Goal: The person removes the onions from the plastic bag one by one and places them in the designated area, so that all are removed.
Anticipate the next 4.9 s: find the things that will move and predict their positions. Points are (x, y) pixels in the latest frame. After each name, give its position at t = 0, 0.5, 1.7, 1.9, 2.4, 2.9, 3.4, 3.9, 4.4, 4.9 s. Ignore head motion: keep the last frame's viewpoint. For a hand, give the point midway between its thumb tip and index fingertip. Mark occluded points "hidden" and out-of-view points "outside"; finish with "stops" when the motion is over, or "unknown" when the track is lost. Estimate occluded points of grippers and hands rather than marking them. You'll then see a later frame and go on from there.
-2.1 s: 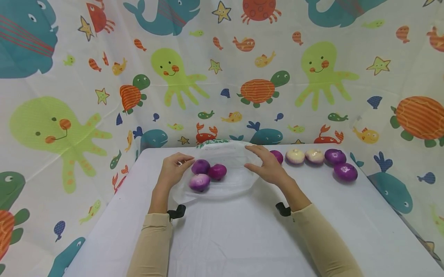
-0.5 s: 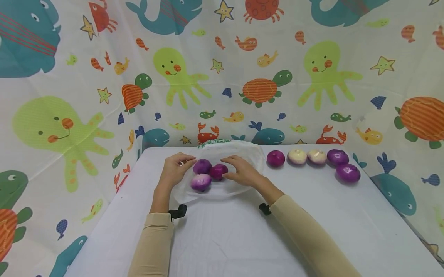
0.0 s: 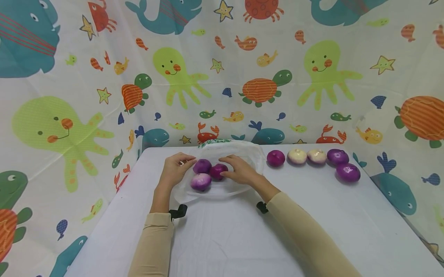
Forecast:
magenta-red onion: (219, 172) (219, 172) (219, 173) (219, 173) (223, 170) (229, 167) (231, 167) (234, 167) (239, 162) (251, 155)
right hand: (216, 167) (214, 168) (213, 172) (213, 173) (216, 170) (223, 169) (226, 169) (229, 169) (235, 164) (246, 157)

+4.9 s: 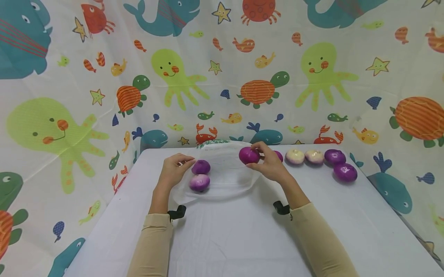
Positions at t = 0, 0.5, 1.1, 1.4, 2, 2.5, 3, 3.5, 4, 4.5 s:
magenta-red onion: (249, 155) (260, 151) (268, 149) (277, 147) (291, 146) (302, 147) (308, 151) (311, 153) (310, 155) (313, 157)
right hand: (245, 157) (256, 152) (265, 150) (274, 147) (288, 147) (299, 148) (305, 151) (308, 153) (304, 153) (307, 155)

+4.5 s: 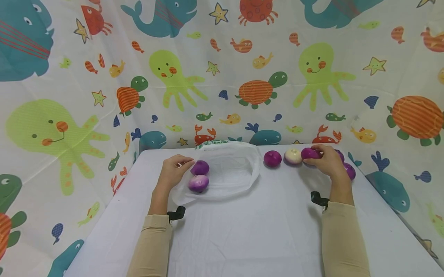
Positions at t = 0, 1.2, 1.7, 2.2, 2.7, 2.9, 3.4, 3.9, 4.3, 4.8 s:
magenta-red onion: (311, 156) (312, 167) (313, 169) (315, 169) (316, 169) (317, 169) stops
right hand: (306, 154) (307, 167) (307, 169) (309, 169) (309, 168) (310, 168) (312, 168) (313, 166) (308, 155) (295, 147)

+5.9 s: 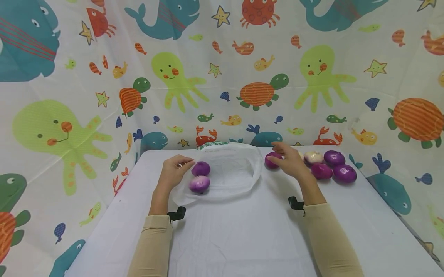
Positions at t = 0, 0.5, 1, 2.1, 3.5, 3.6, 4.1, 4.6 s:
right hand: (267, 150) (263, 151) (260, 151) (249, 157) (231, 168) (228, 169) (213, 175) (203, 179)

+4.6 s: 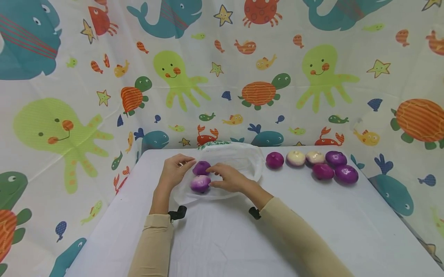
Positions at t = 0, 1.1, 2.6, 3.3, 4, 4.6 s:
pale purple and white onion: (201, 184) (200, 184) (201, 186) (212, 173) (220, 172) (225, 172)
right hand: (204, 179) (194, 182) (195, 188) (207, 176) (215, 175) (220, 176)

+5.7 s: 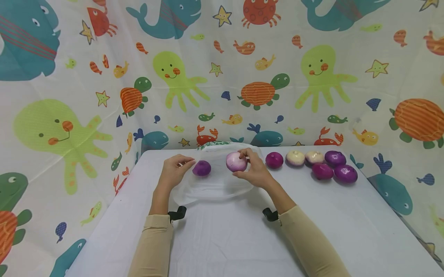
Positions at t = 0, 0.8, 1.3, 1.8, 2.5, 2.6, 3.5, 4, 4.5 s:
pale purple and white onion: (237, 162) (250, 152) (261, 149) (271, 148) (289, 151) (290, 151) (292, 156) (293, 160) (294, 163)
right hand: (232, 165) (247, 154) (257, 150) (267, 148) (285, 151) (285, 151) (288, 157) (288, 160) (289, 163)

